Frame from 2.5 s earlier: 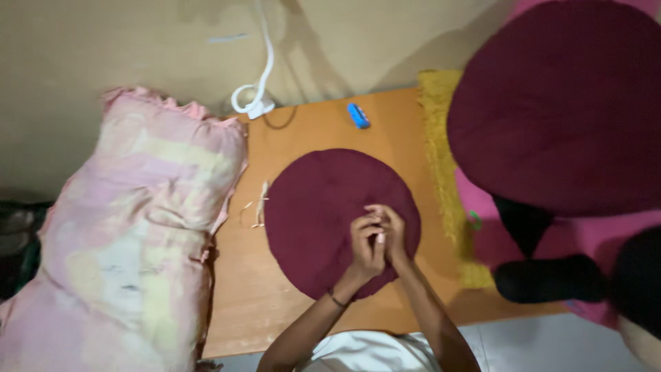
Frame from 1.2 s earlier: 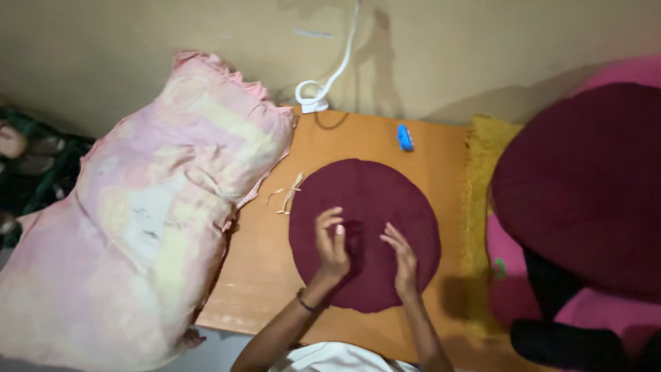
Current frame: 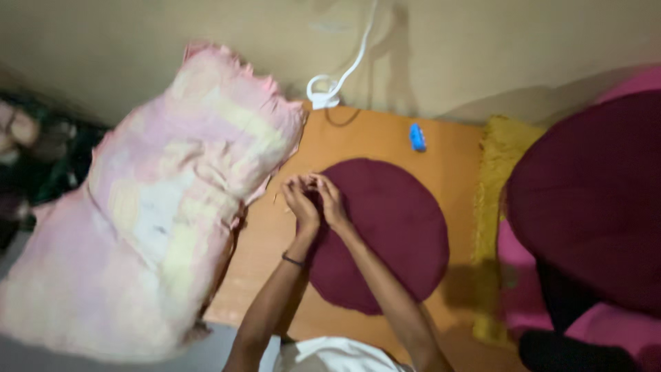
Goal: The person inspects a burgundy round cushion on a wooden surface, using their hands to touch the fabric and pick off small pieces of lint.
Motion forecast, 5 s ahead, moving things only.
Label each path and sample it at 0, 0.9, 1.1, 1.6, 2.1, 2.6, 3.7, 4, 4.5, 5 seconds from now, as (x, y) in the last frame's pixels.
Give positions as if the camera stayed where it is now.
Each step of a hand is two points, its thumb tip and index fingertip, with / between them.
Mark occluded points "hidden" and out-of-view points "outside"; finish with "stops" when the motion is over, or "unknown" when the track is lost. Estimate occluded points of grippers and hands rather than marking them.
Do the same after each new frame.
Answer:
left hand: (296, 181)/(301, 180) (342, 148)/(352, 155) (357, 145)/(366, 151) (438, 180)/(444, 190) (431, 217)/(433, 233) (403, 229)/(402, 241) (344, 202)/(349, 218) (338, 202)/(345, 217) (345, 209)/(353, 226) (349, 205)/(357, 222)
right hand: (320, 182)/(308, 179) (450, 180)/(435, 176) (454, 186)/(438, 185) (466, 239)/(445, 231) (474, 235)/(453, 226) (456, 239)/(434, 232) (427, 230)/(412, 229) (460, 223)/(440, 220) (439, 224)/(422, 225) (441, 234)/(425, 233)

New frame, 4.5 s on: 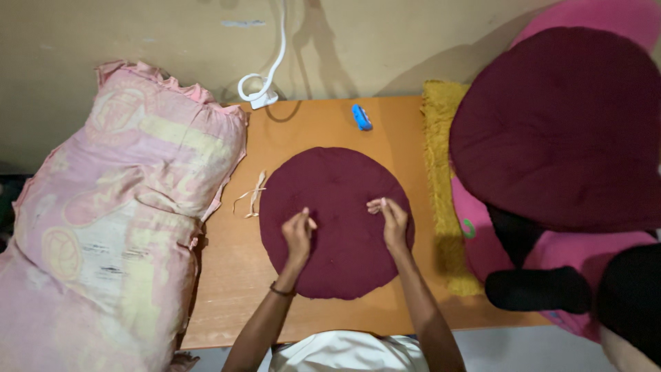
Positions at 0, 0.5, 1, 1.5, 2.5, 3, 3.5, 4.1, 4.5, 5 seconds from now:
left hand: (294, 208)/(307, 222) (294, 204)/(308, 219) (296, 203)/(309, 216) (309, 200)/(319, 215) (307, 189)/(317, 205) (304, 199)/(313, 215) (315, 198)/(325, 213) (404, 173)/(407, 154) (398, 163)/(402, 154) (381, 139)/(390, 140)
right hand: (388, 198)/(373, 203) (391, 207)/(377, 210) (391, 199)/(375, 203) (399, 201)/(380, 204) (397, 196)/(380, 200) (398, 202)/(384, 206) (391, 196)/(377, 202) (418, 196)/(413, 185) (438, 179)/(426, 168) (409, 181)/(398, 177)

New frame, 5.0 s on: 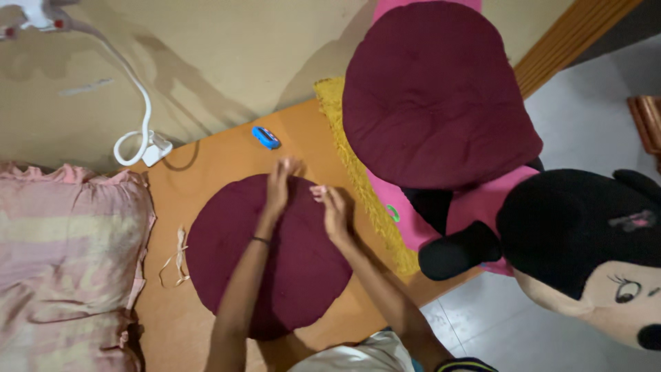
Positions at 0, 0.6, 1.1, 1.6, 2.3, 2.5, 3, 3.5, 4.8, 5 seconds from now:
left hand: (284, 159)/(294, 156) (281, 181)/(287, 180) (294, 193)/(298, 187) (267, 244)/(271, 241) (249, 257)/(250, 256) (249, 255)/(249, 255) (248, 255)/(251, 253) (248, 250)/(251, 248) (236, 259)/(241, 256) (231, 259)/(233, 258)
right hand: (324, 189)/(314, 188) (304, 197)/(300, 195) (310, 200)/(306, 195) (329, 238)/(321, 237) (336, 216)/(324, 214) (320, 228)/(310, 229) (315, 225)/(305, 225) (321, 226)/(311, 229) (305, 232)/(297, 234) (307, 229)/(298, 233)

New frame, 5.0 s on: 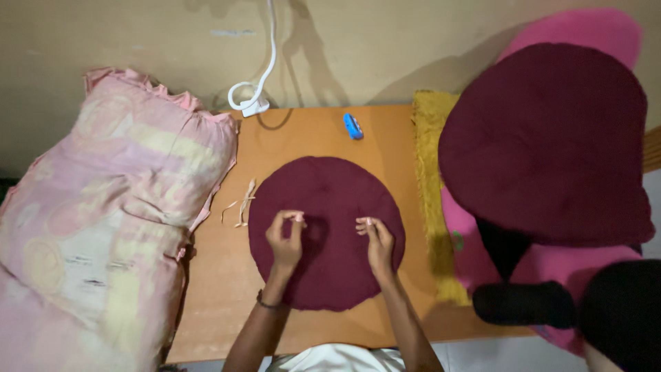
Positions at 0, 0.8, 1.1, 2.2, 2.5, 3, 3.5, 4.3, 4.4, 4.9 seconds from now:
left hand: (298, 219)/(300, 218) (283, 219)/(285, 218) (276, 212)/(281, 213) (289, 201)/(280, 187) (350, 201)/(352, 183) (359, 178)/(363, 166) (359, 178)/(358, 177) (353, 196)/(353, 197) (352, 195)/(353, 196) (347, 194)/(348, 195)
right hand: (371, 221)/(360, 221) (380, 218)/(369, 215) (385, 219)/(372, 220) (407, 230)/(395, 212) (397, 216)/(387, 204) (386, 214)/(378, 204) (399, 204)/(386, 193) (387, 204)/(374, 195) (377, 202)/(367, 194) (387, 206)/(373, 199)

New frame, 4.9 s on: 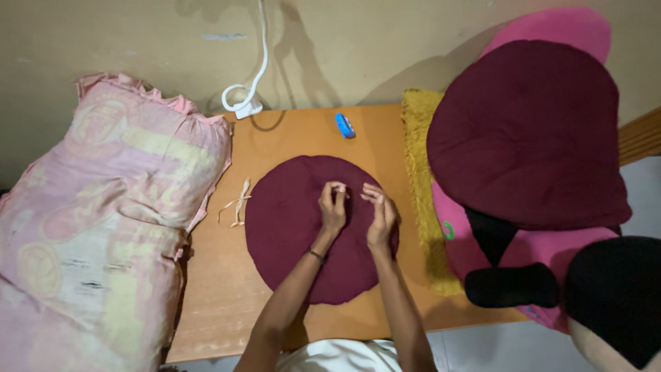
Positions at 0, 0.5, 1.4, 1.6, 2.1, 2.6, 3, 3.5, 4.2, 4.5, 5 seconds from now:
left hand: (341, 187)/(342, 187) (343, 186)/(346, 186) (353, 195)/(358, 195) (344, 192)/(346, 192) (354, 201)/(357, 203) (340, 169)/(336, 157) (288, 171)/(287, 159) (199, 194)/(208, 181) (300, 212)/(303, 209) (327, 199)/(331, 195) (371, 184)/(374, 180)
right hand: (380, 195)/(367, 189) (386, 200)/(371, 194) (379, 199)/(367, 196) (392, 196)/(377, 192) (391, 197)/(375, 194) (379, 184)/(373, 164) (363, 172)/(354, 165) (254, 230)/(246, 222) (348, 212)/(330, 204) (387, 205)/(373, 199) (395, 194)/(385, 187)

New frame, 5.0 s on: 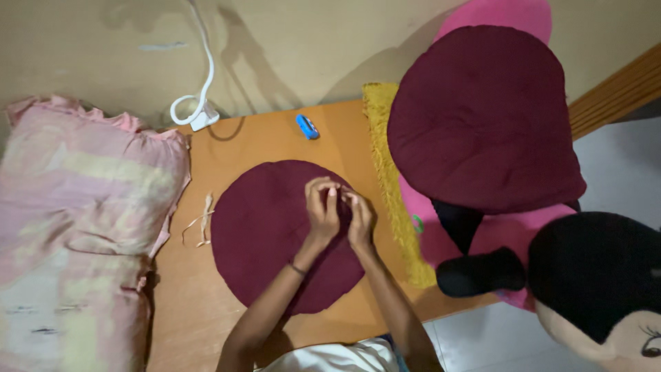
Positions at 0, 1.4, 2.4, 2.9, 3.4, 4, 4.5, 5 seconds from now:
left hand: (331, 191)/(333, 188) (328, 204)/(327, 195) (298, 196)/(302, 193) (307, 203)/(309, 201) (304, 201)/(303, 199) (321, 187)/(313, 167) (214, 204)/(205, 188) (205, 227)/(208, 219)
right hand: (357, 198)/(347, 192) (355, 199)/(345, 191) (325, 209)/(322, 202) (340, 200)/(328, 194) (349, 198)/(337, 190) (341, 194)/(331, 185) (333, 190)/(323, 183) (251, 248)/(239, 244)

